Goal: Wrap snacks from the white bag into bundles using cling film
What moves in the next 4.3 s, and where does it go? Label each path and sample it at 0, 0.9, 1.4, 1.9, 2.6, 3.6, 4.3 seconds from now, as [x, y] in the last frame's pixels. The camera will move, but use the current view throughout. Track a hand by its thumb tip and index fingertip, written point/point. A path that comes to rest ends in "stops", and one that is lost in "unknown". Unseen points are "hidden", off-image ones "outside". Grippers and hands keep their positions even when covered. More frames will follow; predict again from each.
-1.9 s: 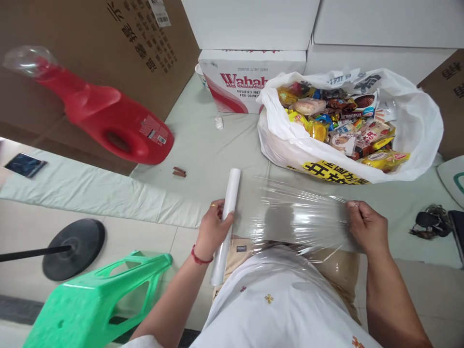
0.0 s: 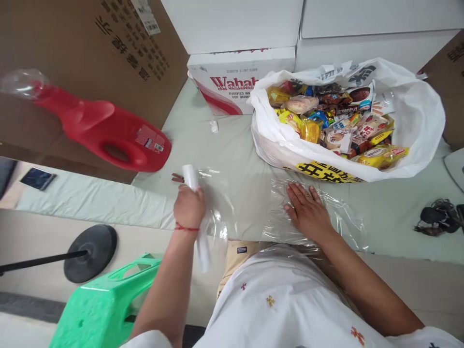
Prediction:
cling film roll: [196, 218] [135, 216] [143, 211] stops
cling film sheet: [313, 215] [316, 215] [316, 215] [316, 215] [305, 210] [299, 210] [299, 210]
left hand: [204, 188]/[195, 189] [158, 187]/[143, 181] [301, 206]/[296, 187] [297, 212]/[291, 190] [296, 202]/[293, 184] [286, 194]/[288, 177] [286, 194]/[287, 177]
right hand: [288, 205]/[287, 186] [289, 200]/[287, 184] [296, 207]/[289, 188] [351, 197]/[346, 191] [359, 177]/[355, 175] [354, 141]/[336, 136] [322, 113]/[327, 116]

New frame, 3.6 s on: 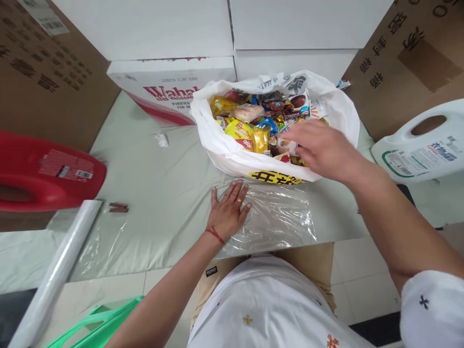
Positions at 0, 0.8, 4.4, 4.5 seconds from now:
yellow wafer packet: [241, 133] [241, 133] hidden [320, 218]
right hand: [290, 148]/[276, 144] [266, 121]/[273, 123] unknown

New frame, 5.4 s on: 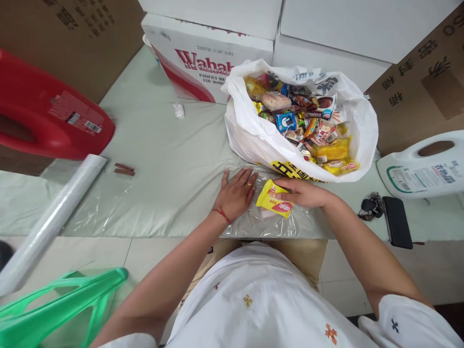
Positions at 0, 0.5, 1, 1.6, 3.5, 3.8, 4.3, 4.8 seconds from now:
yellow wafer packet: [276, 198] [272, 203] [267, 205] [287, 212] [299, 146] stops
thin yellow snack stick: hidden hidden hidden hidden hidden [327, 97] [260, 185] [259, 195]
right hand: [275, 197]/[270, 196] [269, 213]/[261, 187] [265, 222]/[259, 188] [286, 223]/[283, 198] unknown

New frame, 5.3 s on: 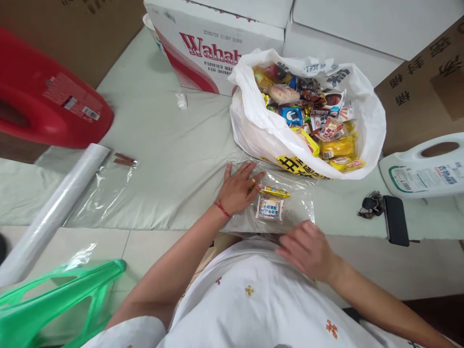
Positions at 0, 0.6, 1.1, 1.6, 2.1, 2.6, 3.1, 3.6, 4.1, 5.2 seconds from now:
white and blue biscuit packet: [270, 209] [270, 209] [270, 209] [270, 209] [270, 209] [270, 209] [270, 209] [270, 209] [270, 209] [269, 197]
left hand: [261, 185]/[265, 175] [261, 192]/[270, 187] [258, 195]/[270, 190] [245, 221]/[256, 214] [244, 218]/[251, 214] [253, 217]/[243, 210] [225, 237]/[234, 230] [246, 231]/[253, 235] [254, 230]/[257, 229] [263, 215]/[273, 208]
right hand: [282, 242]/[280, 237] [293, 230]/[283, 228] [281, 197]/[284, 204] [280, 202]/[282, 205] [279, 201]/[283, 205] [278, 202]/[282, 205] stops

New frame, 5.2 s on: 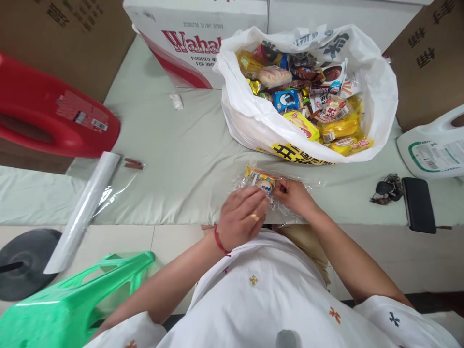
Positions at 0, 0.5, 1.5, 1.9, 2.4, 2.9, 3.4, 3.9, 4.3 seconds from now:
cling film sheet: [268, 190] [263, 187] [261, 190] [258, 188] [260, 189] [259, 189] [258, 189] [256, 188] [254, 187]
thin yellow snack stick: [261, 176] [261, 176] [251, 178] stops
right hand: [274, 191]/[279, 194] [285, 185]/[287, 190] [244, 175]/[237, 175] [228, 157]/[230, 162] [239, 174]/[230, 177] [230, 167]/[230, 170] [228, 178]/[228, 182] [219, 178]/[236, 174] [226, 161]/[231, 165]

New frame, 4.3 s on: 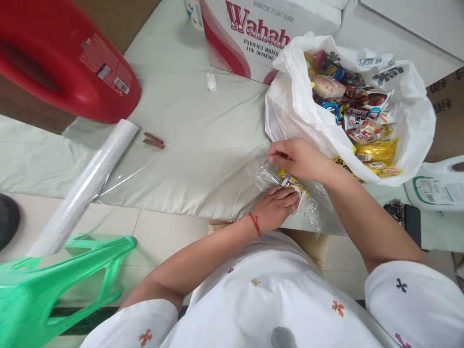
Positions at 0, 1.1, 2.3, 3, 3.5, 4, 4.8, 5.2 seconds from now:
cling film sheet: [289, 191] [294, 190] [286, 190] [298, 200] [300, 203] stops
white and blue biscuit packet: hidden [292, 194] [289, 191] hidden hidden hidden [298, 205] [297, 204]
thin yellow snack stick: [291, 181] [292, 181] [293, 181] [296, 188] [297, 189] [298, 189] [297, 190] [294, 189]
left hand: [293, 207]/[299, 203] [295, 204]/[300, 199] [275, 169]/[267, 174] [310, 219]/[320, 205] [301, 215]/[313, 200] [300, 216]/[315, 203] [298, 216]/[315, 207] [295, 215]/[311, 209]
right hand: [273, 161]/[272, 166] [306, 169]/[304, 171] [290, 202]/[279, 189] [294, 219]/[286, 209] [352, 229]/[347, 218] [350, 215]/[342, 212] [338, 221]/[336, 230] [356, 217]/[352, 220]

